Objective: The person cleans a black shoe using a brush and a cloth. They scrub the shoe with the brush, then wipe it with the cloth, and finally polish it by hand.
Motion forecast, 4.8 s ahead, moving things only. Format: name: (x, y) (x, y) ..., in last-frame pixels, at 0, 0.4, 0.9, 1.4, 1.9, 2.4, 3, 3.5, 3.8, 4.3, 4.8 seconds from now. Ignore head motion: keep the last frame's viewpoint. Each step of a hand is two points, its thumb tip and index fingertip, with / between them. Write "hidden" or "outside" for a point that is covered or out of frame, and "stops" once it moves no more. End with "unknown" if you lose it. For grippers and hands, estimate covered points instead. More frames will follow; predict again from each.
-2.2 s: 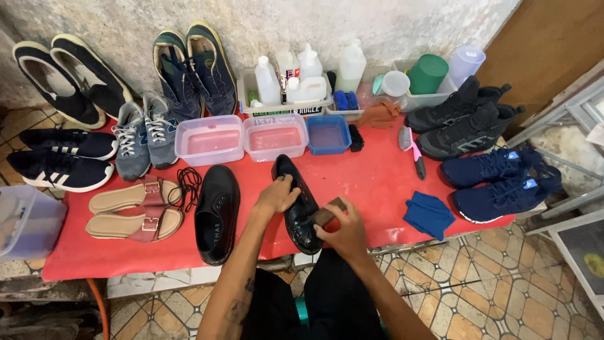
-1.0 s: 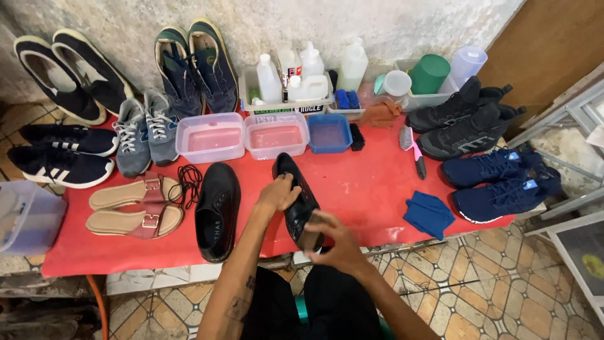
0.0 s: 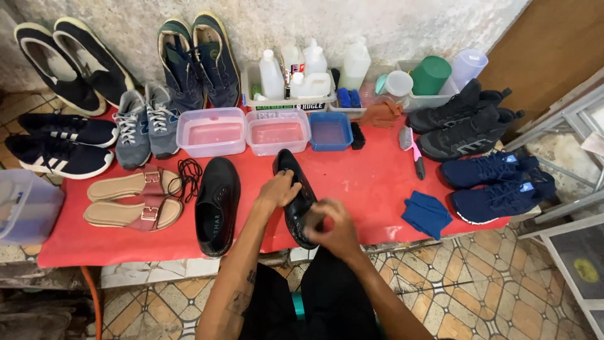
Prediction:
brown wooden shoe brush: (314, 220) (318, 226) (322, 235) (323, 241) (325, 241) (302, 242) (312, 223) (309, 217) (310, 215) (313, 213) (314, 224)
right hand: (306, 233)/(312, 209) (309, 241)/(315, 214) (314, 250)/(319, 227) (312, 256)/(319, 234) (313, 257)/(319, 232) (296, 259)/(294, 238) (303, 234)/(311, 211) (298, 234)/(303, 209) (296, 227)/(308, 206) (302, 222)/(314, 203) (309, 240)/(311, 214)

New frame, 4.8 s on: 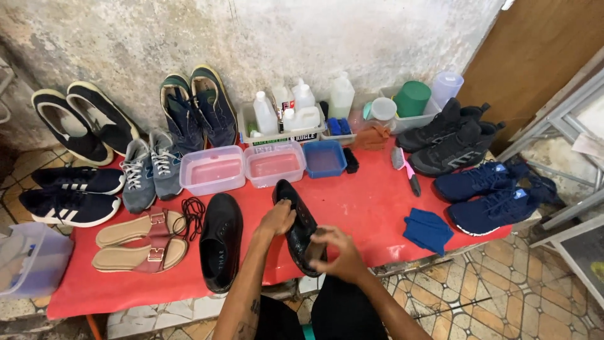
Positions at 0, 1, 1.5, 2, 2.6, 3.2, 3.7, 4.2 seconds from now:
left hand: (295, 208)/(291, 211) (294, 209)/(291, 210) (294, 209)/(291, 209) (294, 208)/(290, 211) (294, 210)/(290, 206) (294, 210)/(289, 210) (294, 211)/(284, 200) (295, 211)/(289, 207)
right hand: (312, 266)/(312, 240) (308, 274)/(306, 247) (315, 254)/(317, 235) (317, 261)/(317, 239) (310, 269)/(311, 244) (310, 267)/(316, 241) (312, 263)/(314, 232) (303, 272)/(305, 244)

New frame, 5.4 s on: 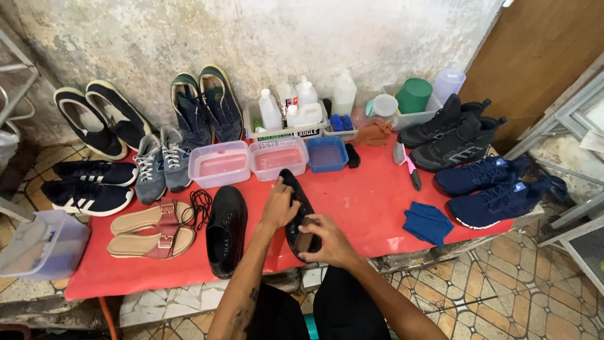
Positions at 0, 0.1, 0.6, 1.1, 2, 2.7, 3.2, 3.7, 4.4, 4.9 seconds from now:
brown wooden shoe brush: (305, 236) (314, 225) (316, 239) (323, 245) (308, 238) (311, 229) (318, 224) (307, 230) (303, 236) (309, 231)
right hand: (301, 257)/(301, 231) (308, 237)/(314, 215) (313, 258)/(314, 231) (323, 264)/(324, 238) (303, 256)/(304, 232) (301, 243)/(309, 224) (305, 235)/(316, 218) (297, 241)/(306, 221) (294, 250)/(298, 228) (298, 244)/(308, 226)

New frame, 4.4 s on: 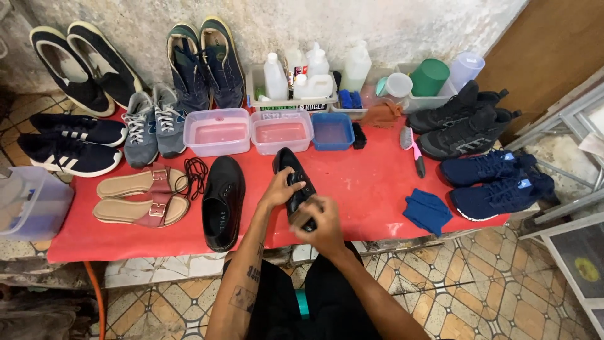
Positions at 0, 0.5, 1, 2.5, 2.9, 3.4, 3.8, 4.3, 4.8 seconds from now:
brown wooden shoe brush: (304, 215) (310, 210) (310, 205) (312, 203) (303, 214) (310, 206) (297, 213) (299, 222) (295, 233)
right hand: (293, 228)/(299, 206) (298, 223)/(310, 205) (299, 217)/(311, 199) (299, 213)/(313, 194) (295, 231)/(297, 206) (297, 217)/(308, 200) (290, 225)/(291, 207) (292, 237)/(292, 223) (295, 253)/(290, 238)

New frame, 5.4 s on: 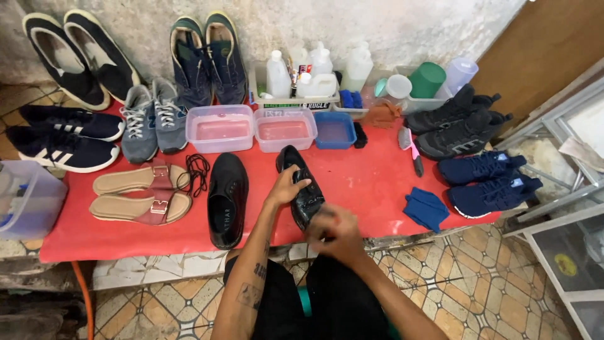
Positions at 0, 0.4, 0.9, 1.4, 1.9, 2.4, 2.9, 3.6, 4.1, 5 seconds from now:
brown wooden shoe brush: (321, 225) (326, 229) (329, 227) (327, 203) (321, 199) (323, 199) (323, 210) (329, 217) (333, 206) (338, 197)
right hand: (308, 242)/(313, 221) (317, 239)/(325, 217) (317, 240)/(324, 218) (315, 209)/(326, 193) (306, 210)/(319, 191) (311, 209)/(320, 188) (318, 220)/(318, 197) (324, 234)/(324, 209) (327, 218)/(334, 192) (333, 211)/(336, 185)

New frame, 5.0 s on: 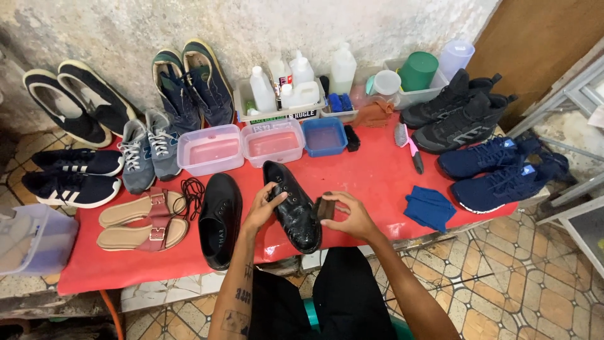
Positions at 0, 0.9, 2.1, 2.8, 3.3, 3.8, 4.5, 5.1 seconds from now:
brown wooden shoe brush: (326, 209) (317, 214) (290, 233) (310, 219) (308, 218) (298, 225) (297, 222) (285, 232)
right hand: (322, 224)/(323, 197) (307, 228)/(316, 203) (284, 251)/(286, 225) (303, 232)/(310, 203) (299, 231)/(308, 209) (290, 240)/(295, 214) (285, 238)/(293, 215) (274, 249)/(281, 229)

